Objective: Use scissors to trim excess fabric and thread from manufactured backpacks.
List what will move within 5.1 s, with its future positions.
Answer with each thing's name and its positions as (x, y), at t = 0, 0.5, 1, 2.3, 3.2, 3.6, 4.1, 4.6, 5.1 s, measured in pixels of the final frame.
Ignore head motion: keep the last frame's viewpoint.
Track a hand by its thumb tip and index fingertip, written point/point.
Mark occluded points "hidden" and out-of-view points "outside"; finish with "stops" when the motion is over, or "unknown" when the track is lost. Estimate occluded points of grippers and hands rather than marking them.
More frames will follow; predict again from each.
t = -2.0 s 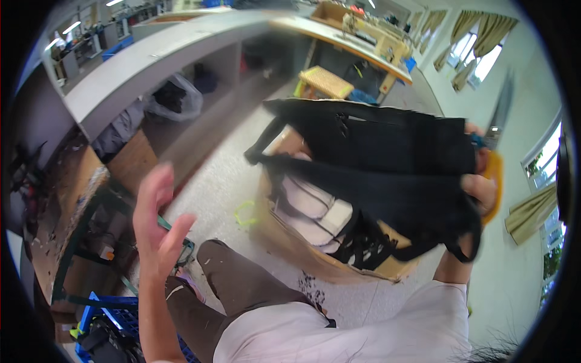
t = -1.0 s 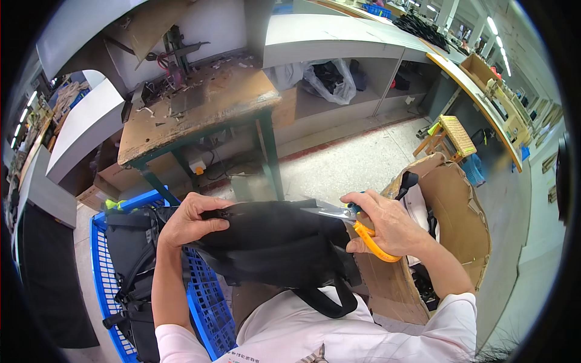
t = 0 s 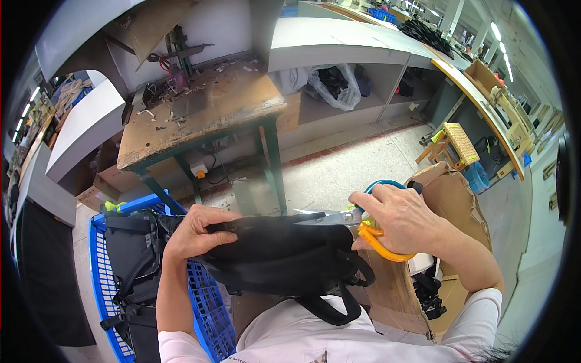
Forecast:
black backpack panel with beige lining: (280, 256) (280, 258) (283, 257) (274, 254) (276, 256) (278, 257) (276, 261) (267, 263) (264, 264)
scissors with orange and teal handles: (360, 221) (356, 216) (358, 218) (338, 215) (346, 207) (339, 197) (324, 214) (311, 209) (279, 226)
left hand: (234, 240)/(244, 221) (237, 243)/(245, 224) (240, 245)/(248, 225) (186, 238)/(180, 229) (180, 241)/(176, 232) (182, 244)/(179, 236) (185, 247)/(181, 238) (191, 249)/(186, 240) (208, 254)/(201, 242)
right hand: (353, 240)/(363, 205) (350, 237)/(360, 204) (352, 242)/(360, 207) (335, 243)/(328, 204) (347, 234)/(352, 197) (345, 237)/(335, 184) (329, 247)/(322, 196) (317, 246)/(310, 198) (288, 260)/(281, 215)

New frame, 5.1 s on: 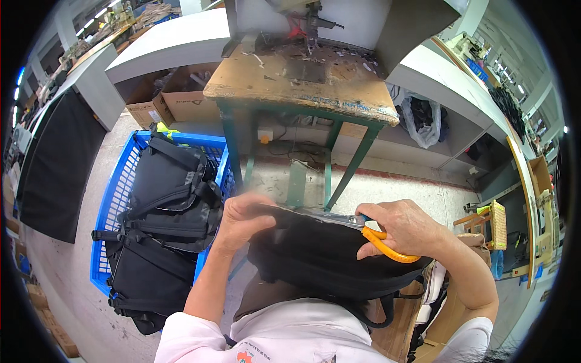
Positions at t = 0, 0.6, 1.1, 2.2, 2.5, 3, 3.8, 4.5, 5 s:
black backpack panel with beige lining: (327, 256) (294, 203) (218, 100) (255, 112) (291, 150) (261, 183) (245, 200) (247, 209) (246, 214)
scissors with orange and teal handles: (362, 227) (403, 197) (321, 112) (352, 109) (270, 65) (376, 169) (341, 194) (331, 185) (325, 184)
left hand: (273, 223)/(273, 209) (200, 165)/(196, 153) (160, 42)/(161, 38) (197, 64)/(197, 50) (229, 134)/(234, 112) (194, 181)/(192, 167) (192, 208)/(187, 190) (194, 214)/(193, 194) (193, 217)/(192, 197)
right hand: (359, 262)/(365, 218) (379, 214)/(382, 188) (293, 108)/(295, 108) (319, 108)/(324, 102) (265, 80)/(270, 50) (358, 190)/(363, 147) (326, 218)/(336, 176) (316, 202)/(333, 170) (311, 201)/(325, 169)

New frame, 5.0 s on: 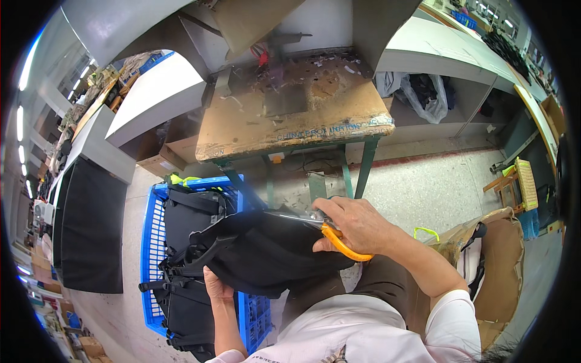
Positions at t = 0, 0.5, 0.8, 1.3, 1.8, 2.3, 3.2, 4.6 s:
black backpack panel with beige lining: (268, 252) (261, 236) (248, 206) (245, 167) (254, 177) (322, 223) (348, 240) (327, 248)
scissors with orange and teal handles: (324, 227) (336, 199) (318, 180) (300, 128) (322, 152) (387, 198) (401, 253) (391, 254)
left hand: (222, 266)/(217, 249) (214, 255)/(211, 240) (190, 210)/(190, 201) (188, 149)/(190, 149) (198, 162)/(201, 158) (226, 207)/(213, 156) (291, 196)/(290, 177) (267, 215)/(262, 192)
right hand: (313, 247)/(322, 211) (315, 227)/(320, 198) (300, 199)/(309, 171) (282, 143)/(299, 122) (300, 168)/(313, 146) (371, 233)/(363, 199) (392, 266)/(402, 241) (384, 270)/(394, 242)

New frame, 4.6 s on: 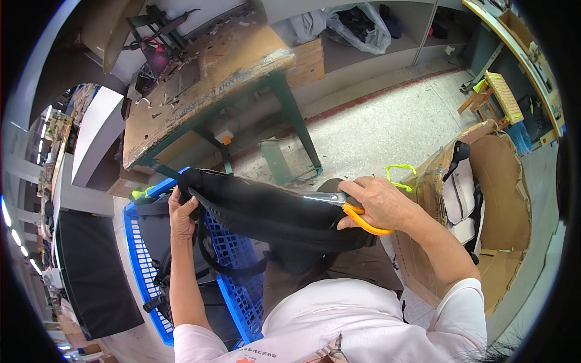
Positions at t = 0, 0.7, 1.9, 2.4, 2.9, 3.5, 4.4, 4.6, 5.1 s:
black backpack panel with beige lining: (277, 216) (268, 219) (268, 225) (266, 227) (259, 225) (201, 241) (262, 253) (258, 235) (222, 229)
scissors with orange and teal handles: (345, 205) (328, 205) (305, 205) (298, 205) (323, 177) (291, 244) (326, 230) (322, 220) (325, 176)
left hand: (199, 199)/(190, 178) (199, 208)/(191, 188) (206, 214)/(200, 194) (208, 217)/(202, 196) (201, 217)/(195, 197) (185, 290)/(171, 285) (193, 201)/(193, 197) (205, 200)/(215, 193) (160, 231)/(162, 215)
right hand: (341, 227)/(346, 190) (323, 231)/(327, 192) (300, 224)/(305, 189) (290, 227)/(297, 188) (307, 198)/(317, 163) (278, 287)/(269, 218) (309, 263)/(294, 232) (307, 258)/(288, 227) (307, 213)/(298, 176)

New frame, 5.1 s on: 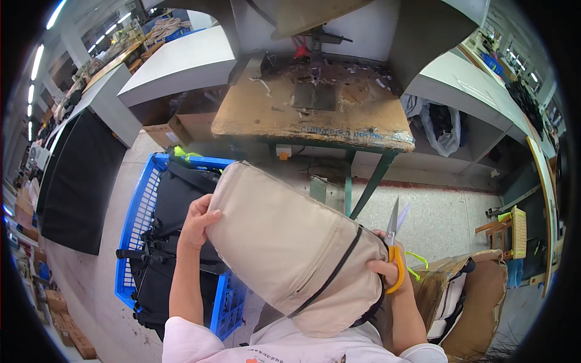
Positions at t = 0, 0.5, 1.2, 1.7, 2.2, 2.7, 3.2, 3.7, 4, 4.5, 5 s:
black backpack panel with beige lining: (290, 247) (253, 198) (248, 147) (255, 143) (271, 147) (279, 150) (285, 193) (292, 203) (291, 204) (286, 195) (294, 179)
scissors with orange and teal handles: (393, 245) (364, 176) (348, 114) (355, 114) (372, 129) (387, 137) (359, 163) (328, 152) (326, 153) (351, 154) (358, 136)
left hand: (219, 215)/(224, 200) (162, 158)/(165, 144) (179, 106)/(180, 97) (188, 99)/(190, 90) (201, 98)/(203, 89) (209, 102)/(211, 95) (230, 166)/(236, 146) (241, 178)/(249, 157) (241, 178)/(250, 157) (252, 139)/(259, 124) (268, 109)/(274, 99)
right hand: (370, 266)/(369, 235) (339, 189)/(344, 172) (326, 127)/(330, 116) (333, 125)/(336, 118) (349, 136)/(350, 127) (362, 149)/(365, 133) (339, 182)/(356, 140) (325, 161)/(332, 133) (319, 167)/(332, 139) (331, 167)/(338, 153) (339, 147)/(343, 140)

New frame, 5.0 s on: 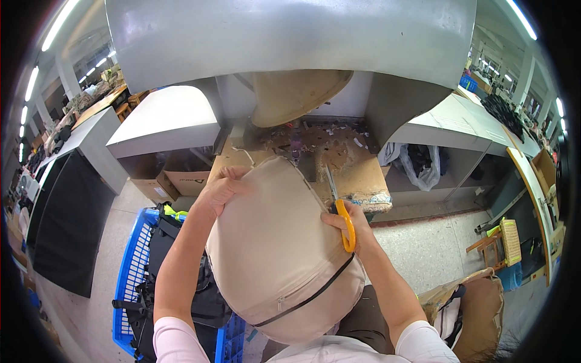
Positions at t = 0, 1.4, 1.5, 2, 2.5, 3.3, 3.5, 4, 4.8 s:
black backpack panel with beige lining: (283, 250) (179, 310) (195, 318) (250, 264) (256, 231) (261, 224) (266, 226) (269, 240) (94, 306)
scissors with orange and teal handles: (340, 204) (280, 321) (290, 301) (351, 269) (364, 241) (365, 231) (369, 238) (384, 255) (366, 292)
left hand: (255, 189)/(260, 177) (149, 358)/(142, 344) outside/(155, 342) (174, 269)/(176, 256) (181, 237)/(171, 219) (192, 221)/(182, 204) (198, 226)/(187, 207) (200, 246)/(199, 234) (110, 348)/(92, 334)
right hand: (322, 217)/(326, 208) (264, 336)/(268, 307) (270, 319)/(274, 295) (329, 293)/(324, 262) (343, 252)/(349, 231) (345, 241)/(352, 223) (350, 248)/(356, 231) (365, 259)/(368, 236) (354, 299)/(358, 279)

